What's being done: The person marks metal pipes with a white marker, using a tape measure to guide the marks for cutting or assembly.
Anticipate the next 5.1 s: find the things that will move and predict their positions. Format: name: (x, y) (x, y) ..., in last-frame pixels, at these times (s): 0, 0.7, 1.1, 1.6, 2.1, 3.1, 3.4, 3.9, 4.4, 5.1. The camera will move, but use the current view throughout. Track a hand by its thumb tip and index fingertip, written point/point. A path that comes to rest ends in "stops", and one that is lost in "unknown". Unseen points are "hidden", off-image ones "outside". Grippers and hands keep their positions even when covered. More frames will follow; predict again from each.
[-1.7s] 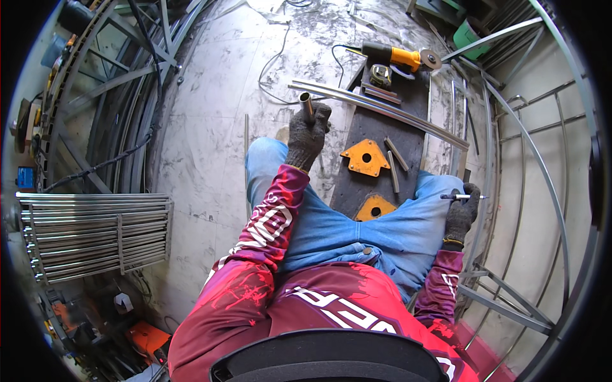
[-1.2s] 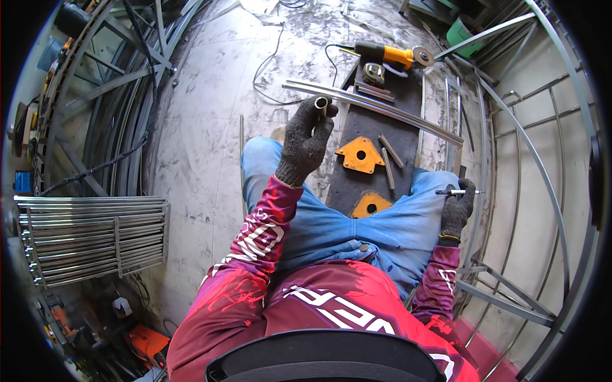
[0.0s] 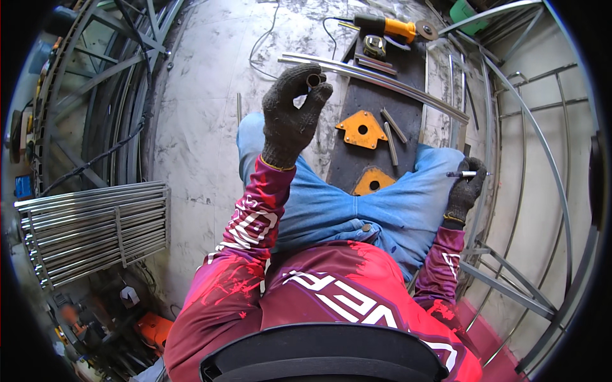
long steel pipe: (314, 82) (315, 80) (315, 82) (324, 86) (317, 88) (316, 88) (315, 88) (315, 88) (313, 83) (303, 67)
white marker with red label: (467, 174) (470, 174) (436, 162) (348, 112) (338, 116) (330, 149) (327, 146) (323, 147) (339, 142) (409, 170)
left hand: (327, 89)/(317, 71) (326, 94)/(318, 79) (326, 100)/(318, 89) (327, 111)/(323, 99) (323, 112)/(321, 103) (325, 110)/(321, 101) (324, 111)/(321, 104) (321, 112)/(319, 103) (324, 102)/(321, 91) (312, 33)/(301, 38)
right hand: (464, 162)/(469, 160) (471, 160)/(474, 154) (413, 132)/(416, 119) (319, 101)/(322, 74) (316, 102)/(311, 82) (308, 131)/(306, 118) (307, 129)/(303, 116) (303, 130)/(299, 114) (321, 126)/(319, 111) (402, 155)/(403, 146)

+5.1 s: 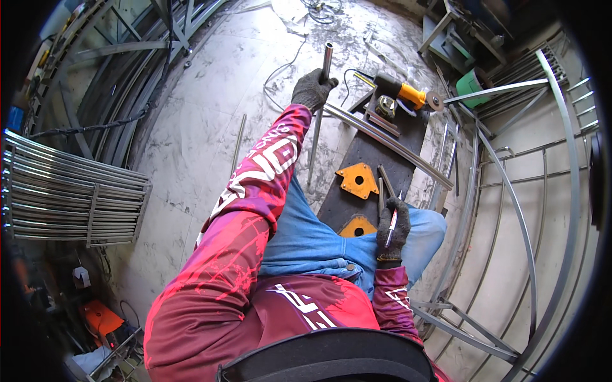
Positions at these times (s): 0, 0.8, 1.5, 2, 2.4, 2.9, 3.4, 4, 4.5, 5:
long steel pipe: (319, 110) (336, 107) (346, 125) (341, 125) (349, 132) (356, 135) (362, 138) hidden hidden hidden
white marker with red label: (393, 223) (407, 215) (402, 184) (430, 199) (425, 186) (420, 183) (422, 183) (422, 173) (429, 173) (428, 173)
short steel pipe piece: (387, 181) (387, 181) (393, 178) (407, 176) (406, 159) (392, 152) (378, 152) (375, 149) (382, 148) (380, 148)
left hand: (337, 81)/(325, 82) (344, 124)/(339, 121) (349, 135)/(351, 125) (346, 134)/(348, 124) (350, 139)/(352, 127) (359, 151)/(359, 132) (365, 149)/(368, 130) (361, 143)/(365, 125) stops
right hand: (389, 209)/(392, 200) (400, 197)/(405, 191) (398, 186)/(402, 178) (408, 190)/(414, 181) (403, 170)/(414, 160) (408, 154)/(409, 151) (414, 155)/(410, 153) (406, 149)/(405, 147) (396, 153)/(407, 143) (397, 154)/(408, 145)

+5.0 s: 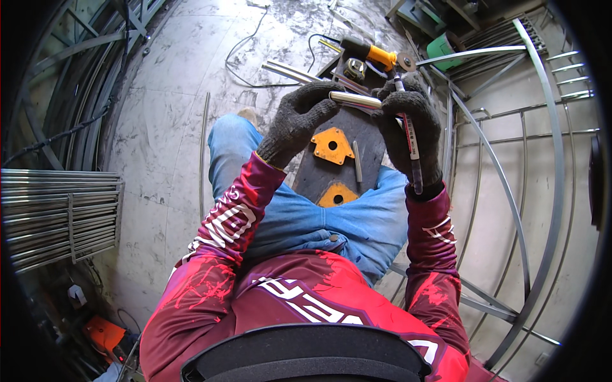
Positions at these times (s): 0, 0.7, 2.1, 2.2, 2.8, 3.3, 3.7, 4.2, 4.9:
white marker with red label: (409, 132) (411, 132) (410, 116) (410, 116) (411, 119) (430, 118) (410, 129) (426, 122) (393, 154)
short steel pipe piece: (359, 100) (358, 98) (367, 93) (368, 93) (381, 92) (386, 88) (379, 93) (365, 88) (357, 87)
left hand: (335, 104)/(338, 89) (337, 104)/(339, 86) (321, 85)/(334, 77) (319, 83)/(332, 75) (338, 87)/(343, 75) (329, 79)/(334, 71) (337, 89)/(343, 80) (320, 82)/(326, 71) (317, 82)/(322, 71)
right hand: (374, 114)/(385, 103) (376, 115)/(385, 103) (375, 97)/(380, 85) (374, 97)/(379, 84) (374, 101)/(379, 84) (396, 101)/(409, 70) (379, 104)/(384, 82) (392, 106)/(413, 79) (370, 134)/(379, 118)

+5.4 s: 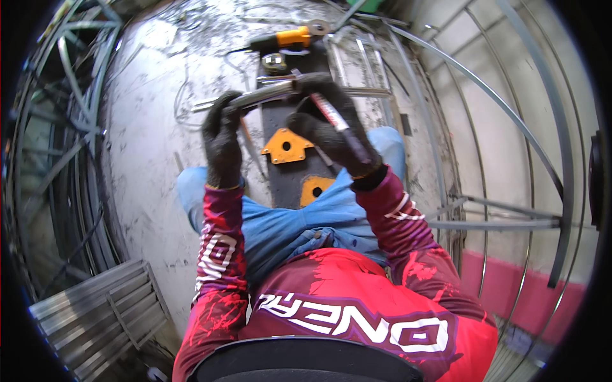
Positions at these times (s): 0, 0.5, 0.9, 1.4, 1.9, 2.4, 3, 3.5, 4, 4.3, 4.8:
long steel pipe: (248, 141) (248, 108) (235, 118) (235, 136) (225, 141) (223, 134) (221, 137) (227, 137) stops
white marker with red label: (334, 117) (350, 115) (361, 115) (349, 129) (338, 135) (356, 126) (252, 191) (247, 194) (250, 194) stops
short steel pipe piece: (263, 95) (176, 132) (310, 117) (318, 126) (311, 134) (297, 143) stops
left hand: (230, 107)/(235, 94) (254, 113)/(255, 98) (234, 123)/(243, 113) (252, 140)/(248, 131) (241, 132)/(240, 132) (239, 123)/(239, 123) (231, 133)/(235, 127) (231, 139)/(242, 131) (225, 143)/(238, 133) (233, 142)/(243, 134) (230, 144)/(241, 134)
right hand: (291, 124)/(296, 91) (302, 90)/(307, 71) (342, 109)/(345, 104) (341, 127)/(342, 119) (334, 135)/(334, 126) (340, 113)/(339, 107) (236, 184)/(218, 176) (227, 180)/(216, 174) (229, 184)/(218, 178) stops

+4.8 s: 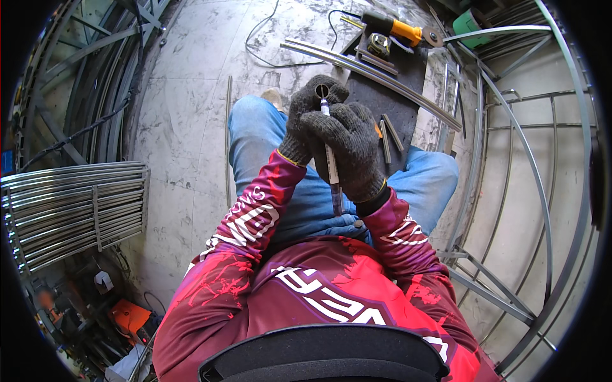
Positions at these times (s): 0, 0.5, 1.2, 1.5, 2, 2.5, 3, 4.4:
white marker with red label: (331, 157) (331, 157) (331, 157) (332, 157) (332, 157) (334, 160) (333, 159) (353, 158)
left hand: (325, 97)/(338, 93) (326, 98)/(340, 95) (331, 100)/(341, 96) (326, 97)/(339, 94) (327, 97)/(340, 95) (330, 101)/(340, 97) (330, 102)/(340, 98) (339, 102)/(338, 98)
right hand: (311, 136)/(309, 125) (311, 135)/(309, 124) (310, 136)/(310, 125) (310, 135)/(310, 125) (312, 134)/(313, 125) (314, 136)/(313, 128) (312, 136)/(312, 125) (336, 130)/(329, 123)

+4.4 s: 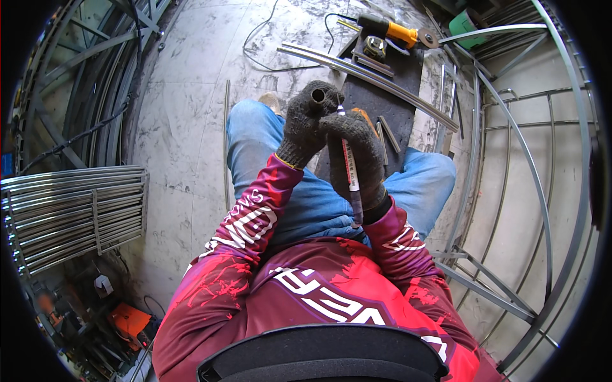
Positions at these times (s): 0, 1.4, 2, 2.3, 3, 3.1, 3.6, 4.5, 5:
long steel pipe: (318, 95) (327, 108) (328, 108) (324, 99) stops
white marker with red label: (349, 160) (383, 154) (389, 149) (384, 151) (339, 164) (337, 163) (332, 158) stops
left hand: (335, 105)/(335, 101) (345, 116)/(343, 108) (348, 116)/(344, 110) (343, 106)/(341, 102) (328, 105)/(337, 99) stops
right hand: (333, 133)/(326, 126) (336, 128)/(351, 113) (342, 123)/(356, 115) (341, 122)/(356, 112) (315, 143)/(314, 125) (313, 138)/(314, 121) (311, 134)/(311, 114) (314, 134)/(311, 121) (309, 134)/(312, 119)

